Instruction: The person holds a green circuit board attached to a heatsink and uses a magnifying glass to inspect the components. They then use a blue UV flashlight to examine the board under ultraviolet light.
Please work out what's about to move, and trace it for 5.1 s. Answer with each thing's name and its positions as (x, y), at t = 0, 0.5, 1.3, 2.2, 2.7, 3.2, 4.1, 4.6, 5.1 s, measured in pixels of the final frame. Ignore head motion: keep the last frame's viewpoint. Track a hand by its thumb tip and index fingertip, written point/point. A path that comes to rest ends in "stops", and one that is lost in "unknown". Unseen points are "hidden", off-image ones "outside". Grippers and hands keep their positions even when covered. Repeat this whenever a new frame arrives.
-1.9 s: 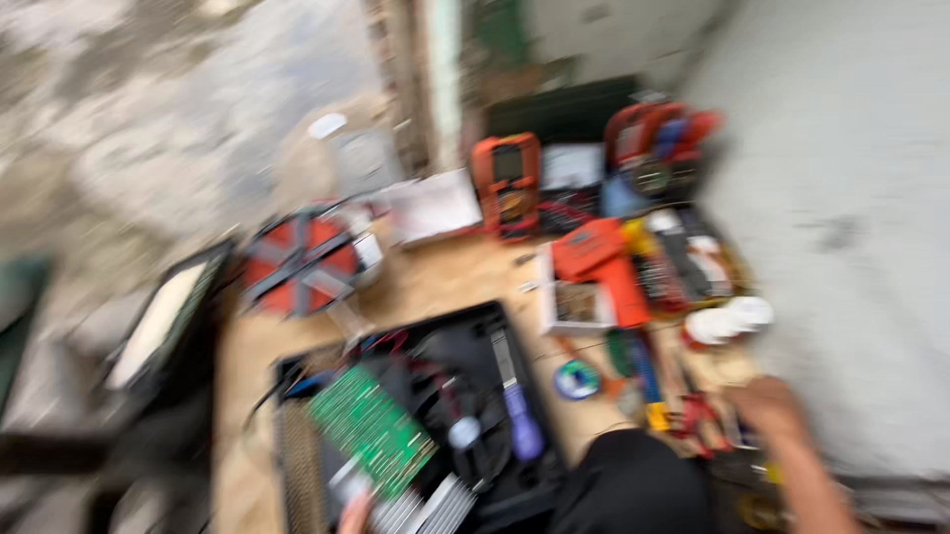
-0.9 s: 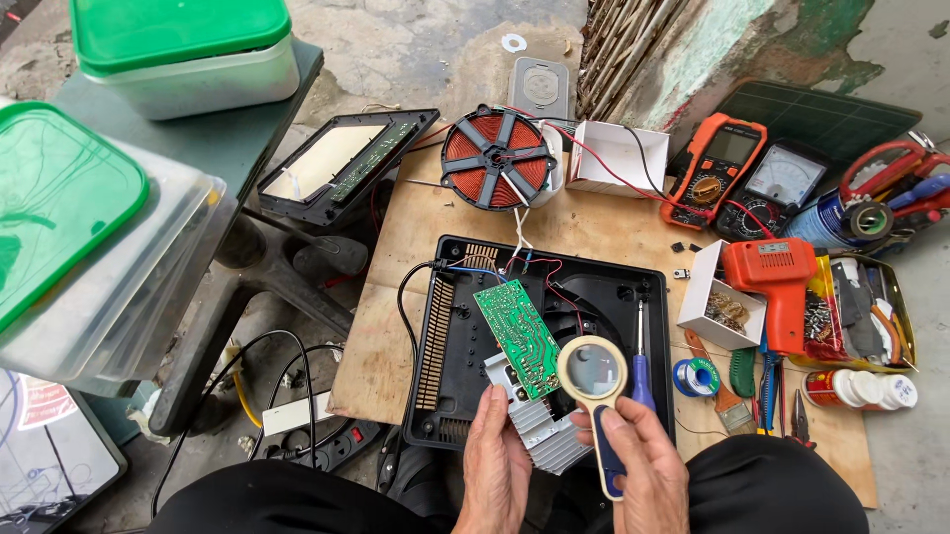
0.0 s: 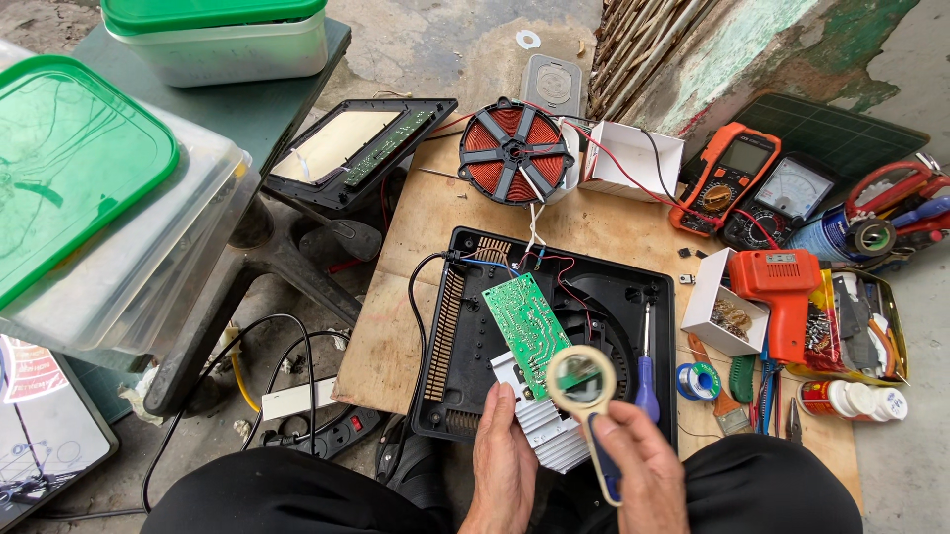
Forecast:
magnifying glass with blue handle: (591, 415) (548, 438) (545, 441) (546, 442) (633, 370) (679, 312) (632, 232) (616, 233) (620, 230)
left hand: (502, 395)/(509, 379) (520, 396)/(525, 387) (521, 400)/(523, 379) (525, 402)/(524, 396) (498, 395)/(494, 387) (493, 396)/(488, 386) (489, 400)/(485, 399) (496, 392)/(491, 391) (493, 395)/(493, 396)
right hand: (601, 430)/(595, 410) (560, 451)/(550, 438) (557, 454)/(546, 442) (561, 456)/(550, 443) (638, 376)/(633, 372) (690, 318)/(660, 329) (623, 245)/(633, 236) (612, 245)/(624, 227) (565, 353)/(561, 334)

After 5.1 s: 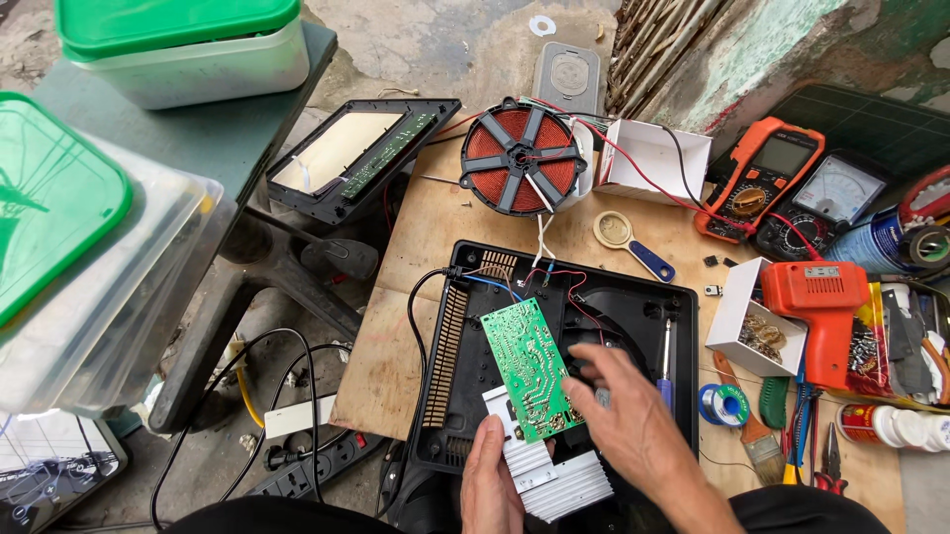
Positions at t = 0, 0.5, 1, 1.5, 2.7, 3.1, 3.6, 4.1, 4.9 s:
left hand: (493, 428)/(496, 423) (503, 425)/(517, 413) (502, 426)/(517, 415) (507, 420)/(514, 415) (507, 422)/(518, 412) (506, 422)/(518, 412) (508, 421)/(512, 411) stops
right hand: (568, 389)/(567, 364) (556, 414)/(558, 372) (554, 419)/(554, 377) (554, 416)/(555, 375) (553, 417)/(555, 376) (551, 417)/(554, 375) (555, 413)/(562, 367) (552, 414)/(560, 363) (515, 406)/(521, 356)

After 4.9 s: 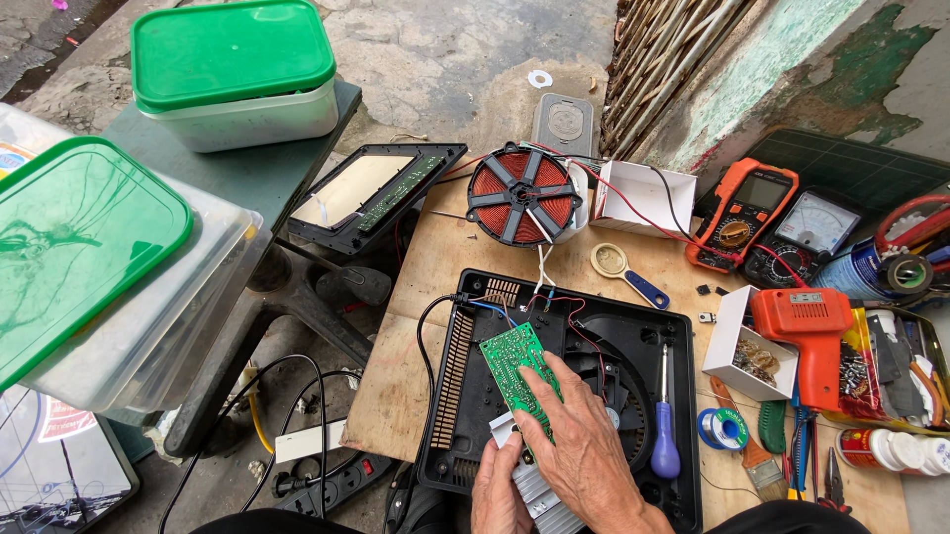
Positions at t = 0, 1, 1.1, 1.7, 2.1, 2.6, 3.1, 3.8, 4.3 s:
green circuit board with heatsink: (534, 423) (560, 407) (566, 405) (580, 405) (574, 401) (580, 396) (563, 393) (539, 399) (528, 403)
left hand: (514, 442)/(515, 430) (555, 449)/(546, 409) (536, 437)/(551, 412) (524, 369)/(540, 363) (524, 367)/(534, 360) (526, 365)/(541, 355) (512, 353)/(537, 349) (493, 360)/(551, 357) (479, 375)/(555, 372)
right hand: (520, 423)/(525, 375) (561, 393)/(543, 371) (580, 392)/(553, 368) (633, 372)/(592, 394) (598, 414)/(614, 373) (626, 392)/(614, 358) (608, 364)/(591, 348) (589, 398)/(572, 383) (634, 284)/(641, 290)

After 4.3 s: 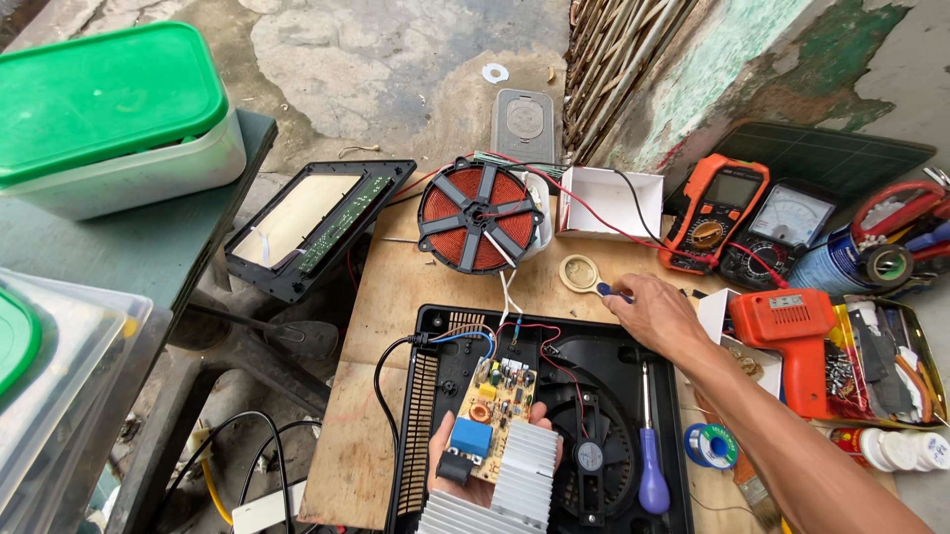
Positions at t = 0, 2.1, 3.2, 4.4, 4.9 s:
green circuit board with heatsink: (500, 449) (502, 469) stops
magnifying glass with blue handle: (600, 286) (520, 434) stops
left hand: (445, 425)/(529, 409) (452, 503)/(481, 484) (458, 438)/(491, 417) stops
right hand: (606, 303)/(614, 307) (524, 439)/(513, 443) stops

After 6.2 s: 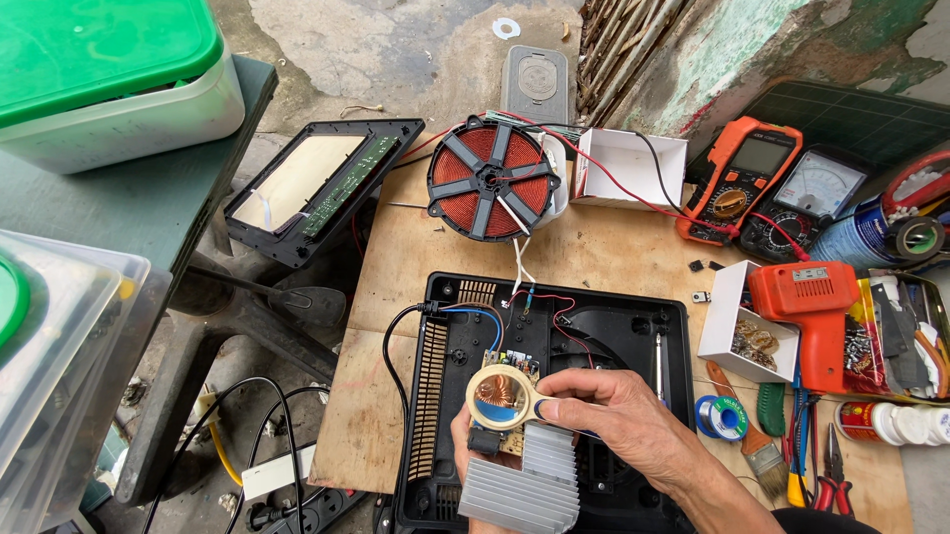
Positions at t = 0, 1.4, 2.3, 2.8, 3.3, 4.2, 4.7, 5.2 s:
green circuit board with heatsink: (520, 445) (519, 445) (521, 446) (523, 447) (522, 446) (521, 446) (535, 436) (538, 428)
magnifying glass with blue handle: (534, 408) (532, 409) (535, 408) (534, 407) (536, 406) (532, 406) (602, 336) (625, 261)
left hand: (469, 416)/(480, 401) (470, 412)/(500, 402) (472, 413)/(491, 401) (471, 414)/(487, 402) (471, 409)/(495, 399) (468, 413)/(495, 400) (486, 411)/(543, 388) (486, 406)/(543, 391)
right hand: (541, 414)/(529, 415) (540, 416)/(525, 413) (543, 414)/(529, 412) (543, 413)/(529, 412) (543, 413)/(528, 412) (539, 411)/(525, 410) (604, 343)/(599, 331) (624, 263)/(627, 259)

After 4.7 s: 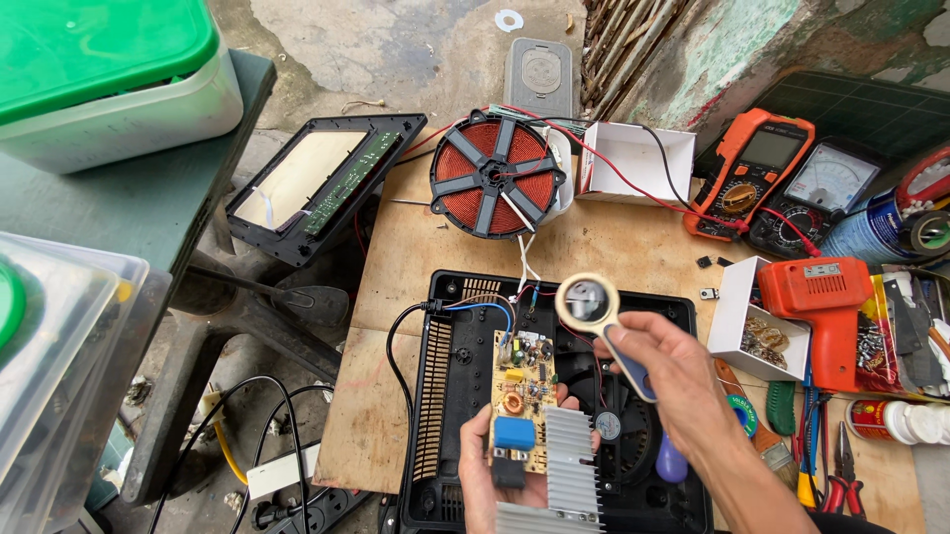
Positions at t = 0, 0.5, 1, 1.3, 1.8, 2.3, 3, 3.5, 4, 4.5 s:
green circuit board with heatsink: (542, 438) (544, 429) (558, 425) (560, 433) (562, 433) (563, 433) (550, 441) (551, 435) (546, 445) (540, 437)
magnifying glass with blue handle: (609, 335) (631, 258) stops
left hand: (492, 412)/(549, 389) (491, 407)/(549, 392) (509, 402)/(515, 391) (515, 409)/(514, 393) (515, 414)/(519, 391) (510, 408)/(539, 396) (499, 414)/(540, 418) (497, 416)/(531, 417) (495, 420)/(527, 399) (496, 415)/(529, 398)
right hand: (611, 343)/(606, 330) (631, 260)/(634, 257) (579, 389)/(576, 358) (575, 441)/(600, 377) (588, 461)/(617, 402) (578, 486)/(581, 440) (554, 520)/(557, 467) (550, 530)/(553, 481) (559, 402)/(547, 375) (546, 398)/(536, 379)

